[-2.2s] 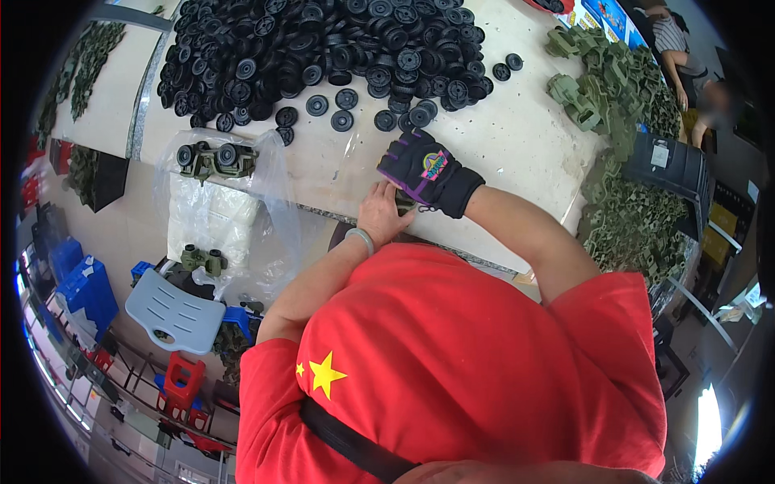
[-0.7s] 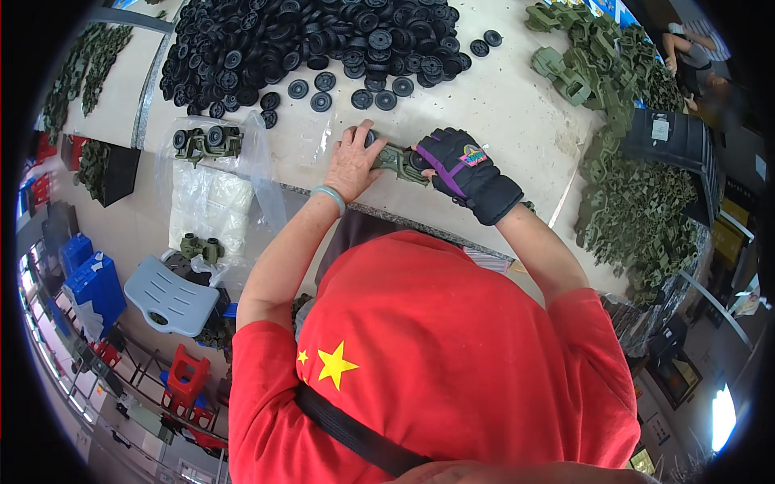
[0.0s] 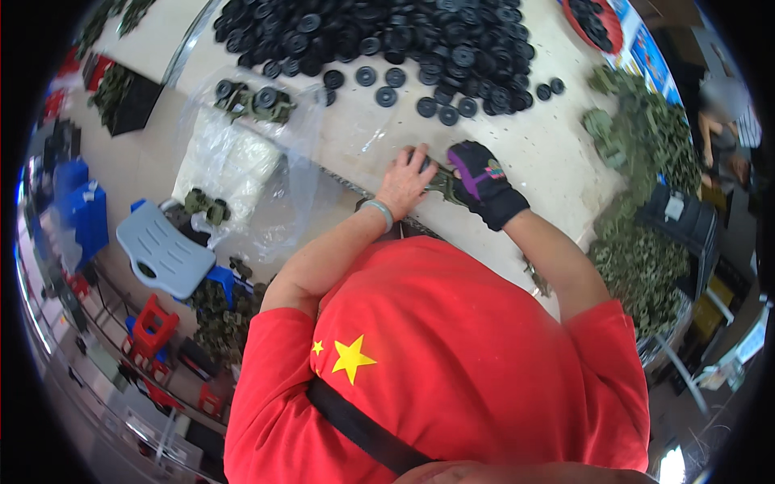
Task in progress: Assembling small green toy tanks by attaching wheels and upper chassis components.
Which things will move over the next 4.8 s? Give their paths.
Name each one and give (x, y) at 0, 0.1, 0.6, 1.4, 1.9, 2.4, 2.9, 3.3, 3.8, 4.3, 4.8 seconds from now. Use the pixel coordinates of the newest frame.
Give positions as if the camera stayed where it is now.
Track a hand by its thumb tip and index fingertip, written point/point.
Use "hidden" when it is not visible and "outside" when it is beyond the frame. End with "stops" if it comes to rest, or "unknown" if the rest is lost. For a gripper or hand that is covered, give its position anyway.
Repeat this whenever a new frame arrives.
green toy vehicle chassis: (443, 183) (443, 181) (433, 182) (258, 167) hidden hidden hidden hidden hidden hidden hidden
green toy vehicle chassis: (536, 276) (536, 276) (536, 276) (536, 276) (536, 276) (544, 260) (478, 163) (470, 159) (465, 171) stops
black toy wheel: (423, 163) (422, 161) (407, 160) hidden hidden hidden hidden hidden hidden hidden hidden
black toy wheel: hidden hidden hidden hidden hidden hidden hidden (517, 109) (498, 163) (475, 161) (472, 161)
left hand: (423, 190)/(433, 162) (424, 192)/(434, 164) (415, 194)/(419, 164) (259, 166)/(268, 170) (243, 157)/(237, 149) (404, 170)/(415, 160) (452, 186)/(450, 138) (434, 184)/(443, 137) (440, 197)/(441, 142) unknown
right hand: (459, 169)/(455, 158) (462, 169)/(459, 160) (456, 152)/(451, 140) (461, 188)/(462, 182) (478, 206)/(479, 198) (529, 273)/(548, 250) (490, 174)/(494, 159) (516, 113)/(524, 102) (495, 179)/(499, 167) (473, 177)/(476, 154) (470, 175)/(477, 152)

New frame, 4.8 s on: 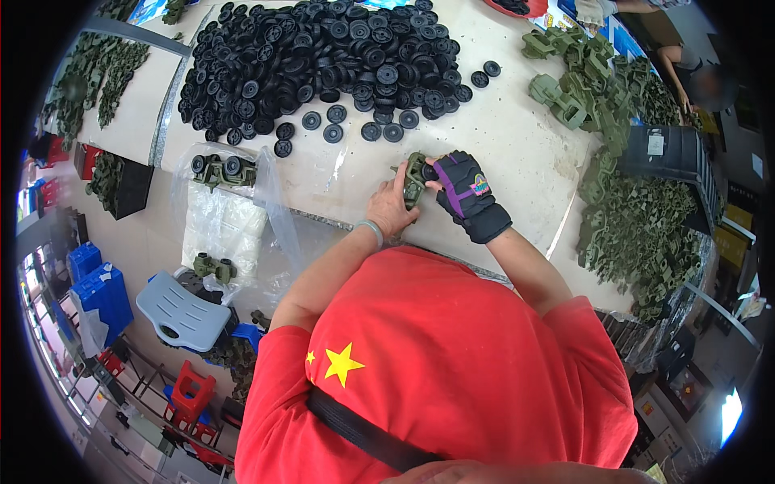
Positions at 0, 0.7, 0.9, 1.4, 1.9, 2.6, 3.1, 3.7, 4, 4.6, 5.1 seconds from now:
green toy vehicle chassis: (414, 180) (414, 188) (411, 195) (414, 192) (410, 191) (423, 195) (423, 200) (421, 200) (427, 199) (418, 197) (425, 197)
black toy wheel: (429, 172) hidden hidden hidden (407, 164) hidden hidden hidden hidden hidden hidden
black toy wheel: (480, 79) (480, 79) (480, 79) (480, 79) (489, 87) (488, 164) (445, 189) (443, 192) hidden hidden hidden
left hand: (414, 212)/(401, 159) (421, 215)/(406, 181) (422, 218)/(410, 183) (419, 212)/(398, 171) (398, 210)/(369, 171) (400, 209)/(396, 189) (406, 213)/(403, 186) (409, 212)/(405, 186) (414, 211)/(411, 187) (407, 215)/(403, 192) (411, 209)/(410, 184)
right hand: (431, 185)/(431, 162) (404, 150)/(406, 139) (398, 172)/(398, 162) (404, 141)/(405, 132) (485, 102)/(490, 93) (490, 172)/(492, 162) (452, 202)/(449, 186) (445, 197)/(441, 177) (431, 186)/(432, 173) (431, 189)/(432, 177) (433, 182)/(433, 166)

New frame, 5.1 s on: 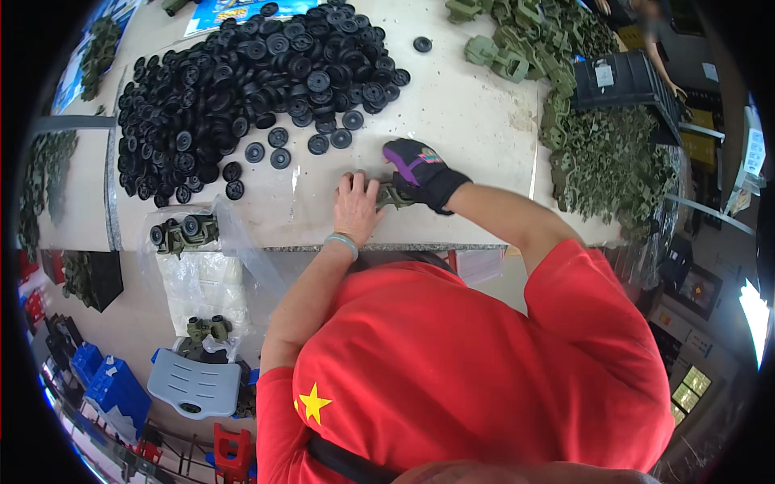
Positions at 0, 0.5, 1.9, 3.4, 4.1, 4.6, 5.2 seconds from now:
green toy vehicle chassis: (390, 194) (349, 199) (339, 189) (339, 200) (336, 189) (335, 193) (330, 195)
black toy wheel: hidden (400, 80) (344, 191) hidden hidden hidden (341, 185)
left hand: (379, 208)/(370, 183) (344, 207)/(336, 193) (351, 217)/(317, 178) (357, 221)/(326, 187) (358, 217)/(327, 181) (356, 217)/(323, 183) (344, 219)/(308, 188)
right hand: (392, 174)/(388, 158) (406, 94)/(402, 76) (357, 201)/(337, 182) (315, 169)/(317, 157) (320, 153)/(322, 146) (316, 158)/(317, 150) (387, 146)/(384, 137)

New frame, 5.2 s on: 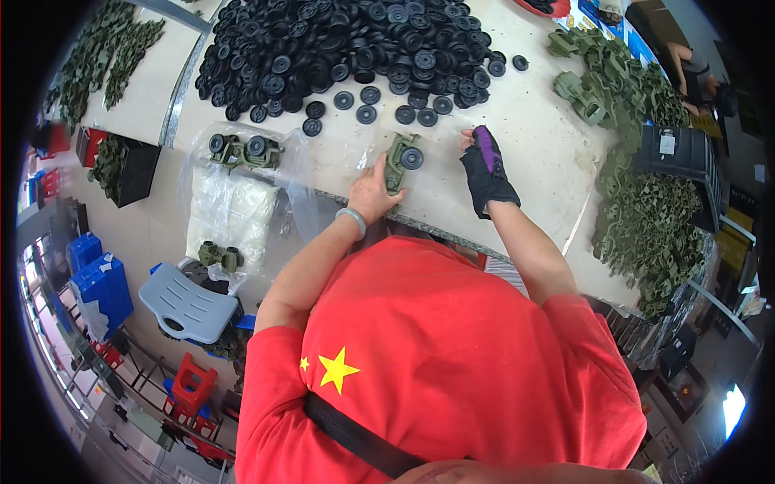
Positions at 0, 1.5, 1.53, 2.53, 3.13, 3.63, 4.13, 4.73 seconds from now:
green toy vehicle chassis: (398, 165) (400, 185) (400, 184) (405, 187) (346, 209) (266, 195) hidden hidden
black toy wheel: (427, 117) (428, 179) (428, 179) hidden (355, 188) hidden hidden hidden
left hand: (403, 191)/(380, 150) (385, 196)/(389, 173) (386, 195)/(390, 171) (392, 196)/(396, 177) (341, 227)/(322, 205) (258, 196)/(268, 197) (248, 200)/(238, 199) (288, 224)/(287, 208)
right hand: (466, 138)/(465, 130) (432, 196)/(430, 175) (433, 195)/(431, 175) (425, 167)/(421, 155) (423, 138)/(423, 132) (435, 186)/(434, 181) (523, 172)/(536, 159) (564, 96)/(577, 80)

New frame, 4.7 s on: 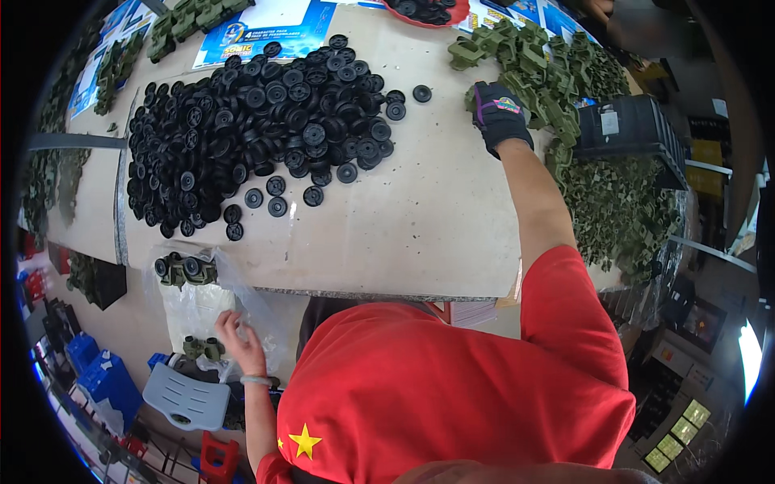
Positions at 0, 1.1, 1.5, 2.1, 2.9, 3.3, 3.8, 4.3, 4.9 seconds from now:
green toy vehicle chassis: (489, 105) (358, 241) (346, 255) (350, 262) (355, 260) (346, 262) (350, 260) (351, 260) (335, 251)
black toy wheel: (421, 93) (420, 113) (404, 223) (375, 251) (378, 254) hidden hidden hidden (358, 274)
left hand: (243, 325)/(237, 313) (358, 252)/(348, 233) (342, 267)/(345, 233) (345, 270)/(339, 251) (343, 266)/(342, 246) (336, 269)/(337, 245) (341, 269)/(339, 246) (339, 269)/(336, 245) (310, 255)/(314, 220)
right hand: (475, 113)/(485, 90) (423, 125)/(423, 114) (409, 234)/(402, 212) (380, 261)/(374, 244) (385, 267)/(378, 245) (360, 242)/(359, 220) (361, 238)/(365, 222) (362, 245)/(362, 225) (361, 207)/(364, 191)

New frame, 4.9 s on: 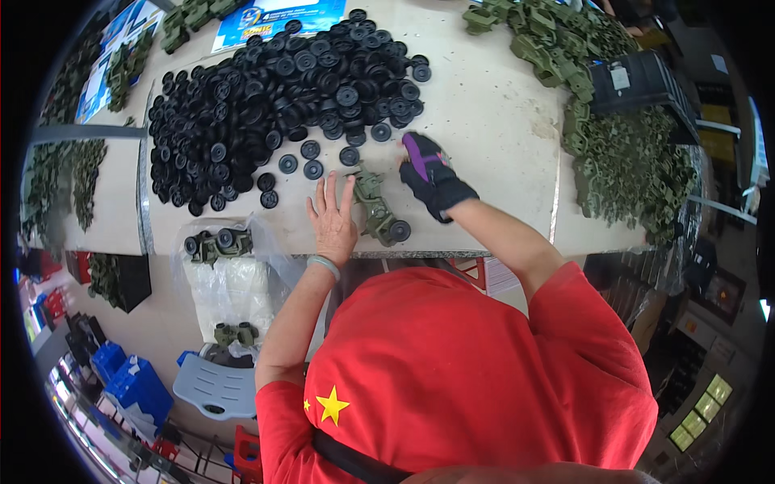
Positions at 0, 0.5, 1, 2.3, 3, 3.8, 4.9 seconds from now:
green toy vehicle chassis: (374, 207) (381, 196) (383, 198) (392, 215) (382, 211) (369, 189) (382, 198)
black toy wheel: (398, 230) (402, 231) (403, 233) (407, 241) (383, 236) hidden hidden
black toy wheel: (381, 132) (392, 148) (393, 183) hidden (382, 178) hidden hidden
black toy wheel: (349, 156) (349, 156) (349, 156) (349, 156) (349, 156) (349, 156) (428, 173)
left hand: (347, 216)/(352, 178) (403, 219)/(351, 185) (407, 222)/(360, 186) (412, 229)/(373, 193) (378, 215)/(375, 193) (364, 222)/(353, 189) (374, 221)/(363, 194)
right hand: (398, 162)/(400, 147) (391, 158)/(399, 142) (401, 196)/(393, 171) (362, 170)/(361, 159) (389, 163)/(383, 163) (387, 150)/(392, 148) (427, 173)/(426, 165)

